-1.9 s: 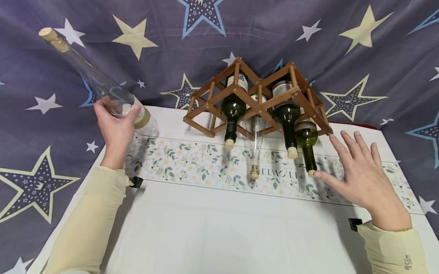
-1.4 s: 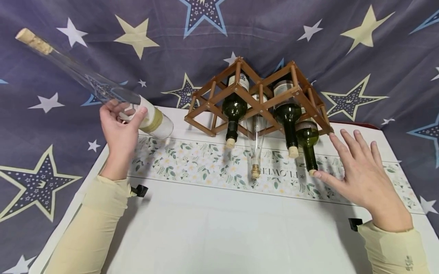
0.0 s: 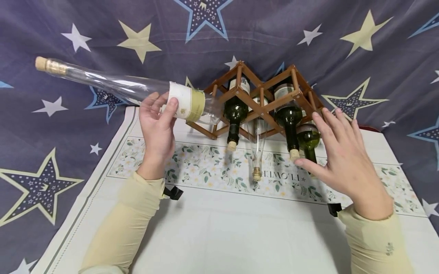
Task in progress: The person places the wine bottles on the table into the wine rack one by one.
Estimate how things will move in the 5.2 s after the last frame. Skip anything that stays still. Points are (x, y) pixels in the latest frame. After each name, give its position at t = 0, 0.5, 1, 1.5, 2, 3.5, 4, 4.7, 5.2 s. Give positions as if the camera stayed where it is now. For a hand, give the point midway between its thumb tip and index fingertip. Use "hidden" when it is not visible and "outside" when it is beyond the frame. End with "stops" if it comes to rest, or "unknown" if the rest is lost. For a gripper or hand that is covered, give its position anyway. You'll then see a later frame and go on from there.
clear glass wine bottle with white and gold label: (152, 93) (179, 98) (205, 107) (221, 118) (232, 124) (249, 112) (253, 112) (247, 118) (242, 124)
left hand: (162, 98) (185, 100) (207, 111) (223, 120) (233, 129) (231, 125) (223, 119) (226, 119) (226, 121)
right hand: (297, 139) (284, 135) (268, 132) (261, 134) (261, 137) (286, 125) (290, 124) (285, 127) (281, 131)

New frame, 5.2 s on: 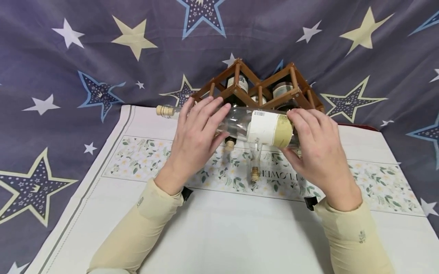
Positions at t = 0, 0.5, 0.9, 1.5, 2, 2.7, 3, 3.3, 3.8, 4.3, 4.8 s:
clear glass wine bottle with white and gold label: (240, 123) (242, 124) (243, 125) (240, 122) (230, 119) (203, 118) (190, 119) (180, 121) (170, 130) (168, 141) (172, 147)
left hand: (224, 120) (225, 122) (224, 122) (220, 120) (209, 118) (182, 123) (170, 126) (161, 130) (150, 140) (150, 152) (155, 157)
right hand: (280, 130) (281, 129) (282, 128) (285, 127) (302, 126) (318, 132) (324, 134) (328, 135) (334, 140) (338, 144) (338, 146)

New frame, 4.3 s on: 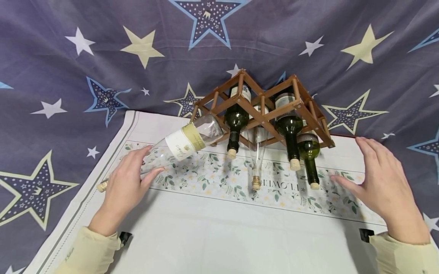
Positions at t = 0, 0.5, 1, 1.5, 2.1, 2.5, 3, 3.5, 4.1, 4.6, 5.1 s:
clear glass wine bottle with white and gold label: (171, 148) (174, 153) (176, 154) (180, 154) (186, 157) (189, 158) (195, 157) (200, 155) (203, 153) (204, 152) (206, 150)
left hand: (152, 158) (157, 163) (161, 162) (162, 162) (169, 167) (172, 170) (179, 169) (185, 167) (188, 165) (190, 164) (192, 162)

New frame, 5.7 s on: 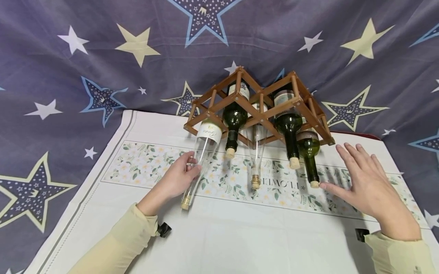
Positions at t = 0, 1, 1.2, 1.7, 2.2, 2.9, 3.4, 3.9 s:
clear glass wine bottle with white and gold label: (205, 147) (207, 141) (207, 140) (209, 137) (209, 132) (210, 128) stops
left hand: (192, 158) (194, 152) (195, 150) (197, 146) (198, 143) (200, 139) (201, 138) (197, 136)

